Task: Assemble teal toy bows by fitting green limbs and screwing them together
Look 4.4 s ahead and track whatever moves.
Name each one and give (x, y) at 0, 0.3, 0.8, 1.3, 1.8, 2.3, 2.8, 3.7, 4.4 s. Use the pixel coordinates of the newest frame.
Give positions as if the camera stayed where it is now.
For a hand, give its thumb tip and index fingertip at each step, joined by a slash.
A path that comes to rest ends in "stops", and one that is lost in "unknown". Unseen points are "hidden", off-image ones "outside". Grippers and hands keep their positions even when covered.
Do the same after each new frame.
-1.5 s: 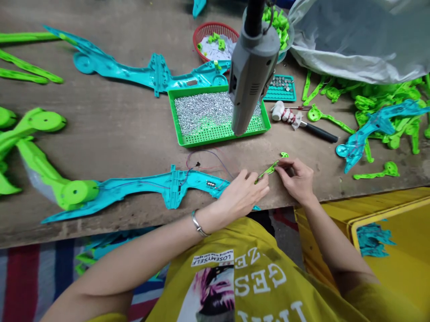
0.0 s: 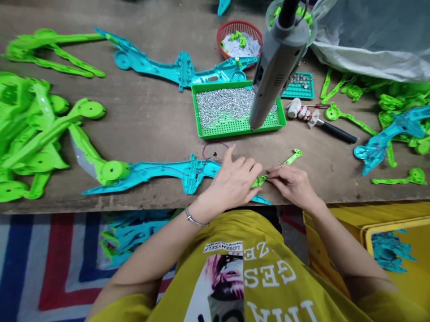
thin red and dark wire: (224, 146) (226, 146) (221, 152) (221, 154) (223, 154) (224, 156) (221, 160) (216, 159) hidden
left hand: (260, 186)/(255, 174) (250, 180)/(253, 176) (248, 177)/(251, 180) (258, 177)/(253, 181) (255, 177)/(255, 181) (256, 186)/(253, 194) (238, 183)/(238, 187) (239, 176)/(238, 182) (230, 173)/(229, 177)
right hand: (271, 178)/(268, 181) (270, 178)/(266, 181) (267, 179)/(266, 182) (267, 178)/(269, 178) (266, 178)/(267, 179) (267, 179)/(264, 182) (268, 181)/(253, 181) (253, 186)/(247, 187) (251, 185)/(236, 181)

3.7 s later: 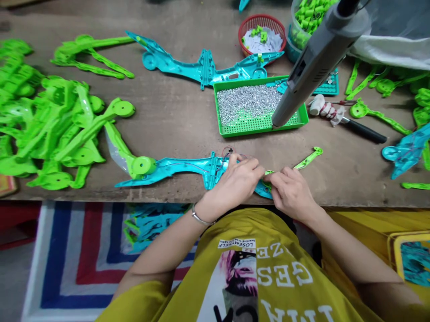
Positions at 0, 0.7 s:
left hand: (259, 174)/(257, 180) (251, 170)/(248, 175)
right hand: (272, 185)/(266, 186) (270, 183)/(255, 178)

